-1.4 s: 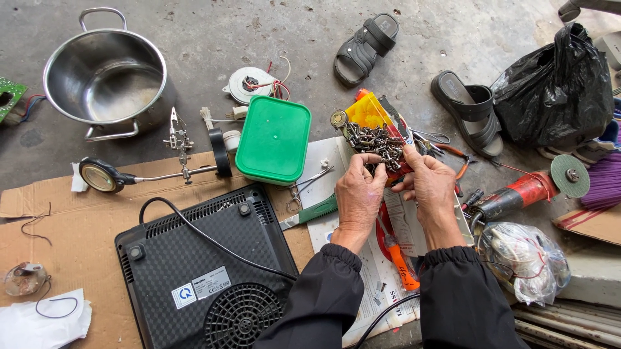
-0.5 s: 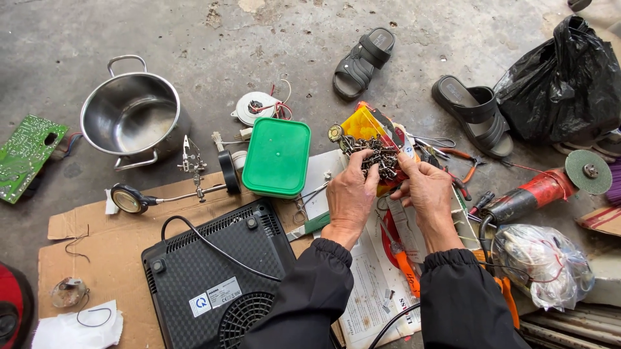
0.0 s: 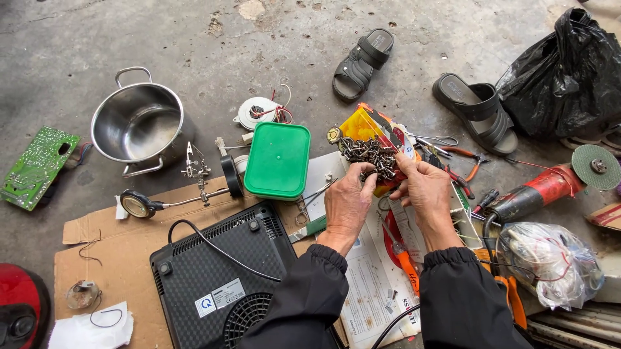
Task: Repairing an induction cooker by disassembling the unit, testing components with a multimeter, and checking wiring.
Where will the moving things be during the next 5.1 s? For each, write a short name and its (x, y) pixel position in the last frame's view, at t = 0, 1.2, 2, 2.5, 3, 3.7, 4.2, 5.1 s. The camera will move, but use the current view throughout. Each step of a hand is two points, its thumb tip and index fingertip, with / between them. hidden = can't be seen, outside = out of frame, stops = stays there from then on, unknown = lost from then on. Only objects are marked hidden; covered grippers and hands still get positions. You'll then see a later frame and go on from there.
left hand: (374, 176)/(372, 169) (375, 173)/(375, 159) (389, 168)/(385, 158) (379, 164)/(382, 158) (390, 174)/(389, 165) (358, 167)/(349, 150) (352, 158)/(352, 152) (357, 151)/(363, 145)

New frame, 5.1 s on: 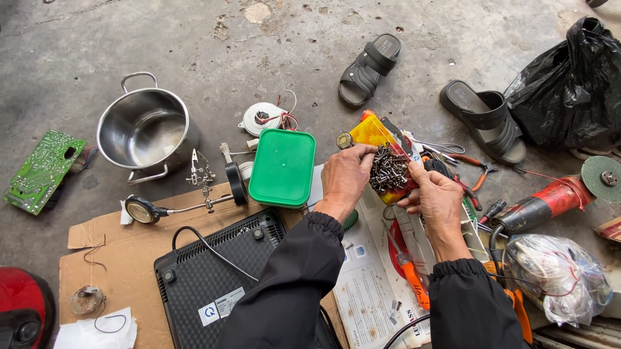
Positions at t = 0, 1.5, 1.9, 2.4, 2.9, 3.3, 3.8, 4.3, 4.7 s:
yellow tin with a clump of screws on its side: (384, 154) (385, 157) (378, 175) (372, 196) (359, 262) stops
small metal screw: hidden (372, 178) hidden hidden hidden outside outside outside outside
left hand: (370, 157)/(376, 151) (368, 180)/(360, 177) (331, 241)/(330, 228) (277, 345)/(283, 323) outside outside outside outside outside
right hand: (412, 163)/(413, 185) (412, 165)/(412, 186) (382, 188)/(387, 208) (379, 216)/(378, 230) (372, 310)/(365, 282) outside outside outside outside

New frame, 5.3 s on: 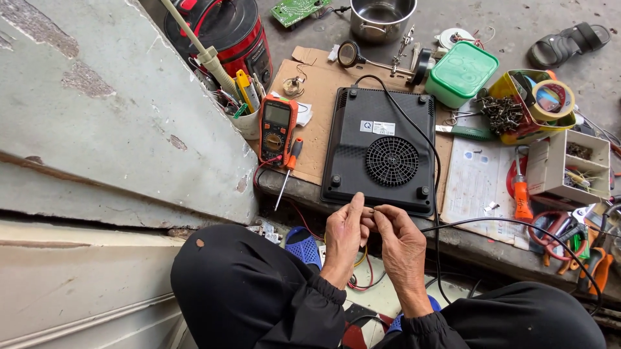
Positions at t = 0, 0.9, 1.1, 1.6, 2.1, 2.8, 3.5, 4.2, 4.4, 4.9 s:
left hand: (359, 197)/(371, 219) (365, 187)/(385, 187) (379, 194)/(390, 187) (380, 205)/(384, 194) (379, 209)/(382, 192) (372, 215)/(380, 206) (371, 222)/(376, 209) (370, 216)/(373, 211) stops
right hand: (377, 219)/(375, 210) (439, 213)/(438, 213) (449, 209)/(448, 209) (491, 192)/(483, 192) (377, 226)/(379, 221) (385, 217)/(378, 215) (386, 221)/(379, 213) (378, 223)/(376, 214) (378, 223)/(375, 216) (384, 220)/(381, 216)

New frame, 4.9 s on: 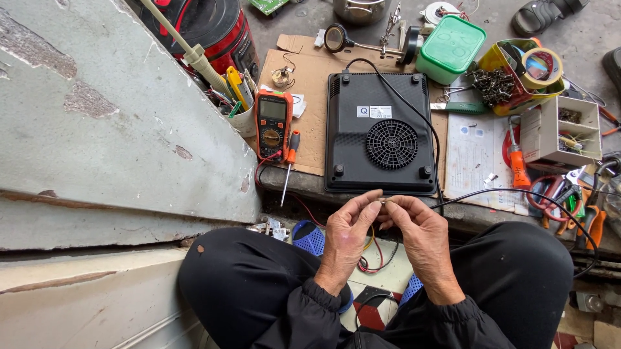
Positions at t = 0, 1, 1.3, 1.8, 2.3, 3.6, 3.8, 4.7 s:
left hand: (377, 204)/(380, 194) (382, 205)/(385, 204) (383, 207)/(389, 204) (383, 204)/(382, 205) stops
right hand: (390, 206)/(386, 202) (391, 207)/(393, 199) (393, 210)/(397, 203) (393, 208)/(399, 201) (395, 207)/(405, 201) (396, 207)/(404, 202) (391, 209)/(391, 201) (384, 213)/(385, 205)

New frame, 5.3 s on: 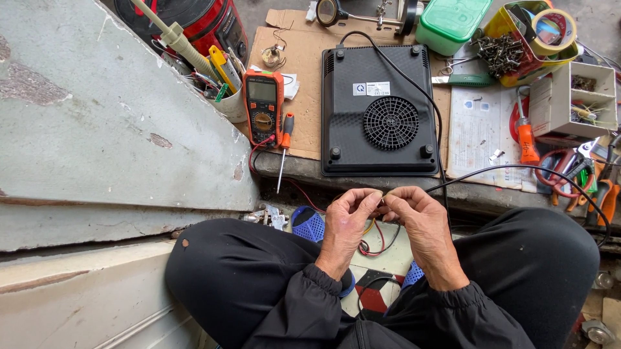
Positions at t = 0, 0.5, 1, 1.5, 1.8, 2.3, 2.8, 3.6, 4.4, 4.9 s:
right hand: (387, 199)/(390, 194) (388, 205)/(392, 193) (385, 209)/(385, 202) (389, 205)/(393, 198) (393, 202)/(400, 191) (400, 199)/(403, 190) (379, 203)/(382, 195) (383, 201)/(379, 196) stops

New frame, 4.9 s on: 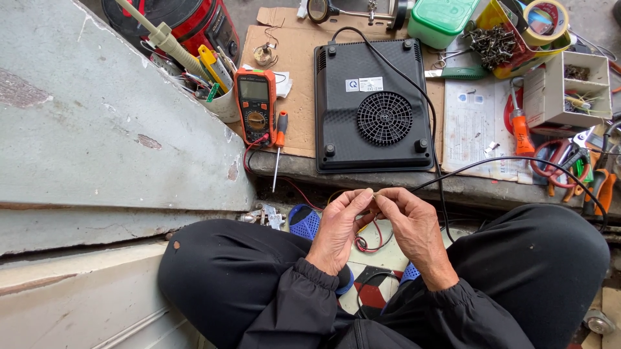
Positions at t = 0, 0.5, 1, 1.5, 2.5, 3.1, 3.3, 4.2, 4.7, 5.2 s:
small metal screw: (375, 194) (376, 193) (379, 196) (378, 196) hidden hidden hidden (307, 151) (320, 147) (322, 148)
screwdriver with orange and black handle: (279, 145) (279, 145) (279, 145) (279, 145) (284, 146) (286, 147) (296, 156) (383, 131) (395, 129) (390, 131)
left hand: (372, 191)/(371, 191) (373, 191)/(373, 194) (376, 193)/(377, 195) (373, 192)/(373, 193) (275, 185)/(271, 180) (287, 189)/(289, 191) (297, 204)/(301, 201) (302, 158)/(307, 152) (310, 152)/(316, 141) (312, 154)/(316, 141)
right hand: (381, 200)/(374, 196) (379, 202)/(374, 199) (384, 197)/(378, 198) (403, 185)/(390, 194) (375, 207)/(369, 201) (361, 206)/(355, 203) (360, 191)/(354, 188) (418, 105)/(414, 103) (426, 103)/(427, 99) (417, 106)/(419, 101)

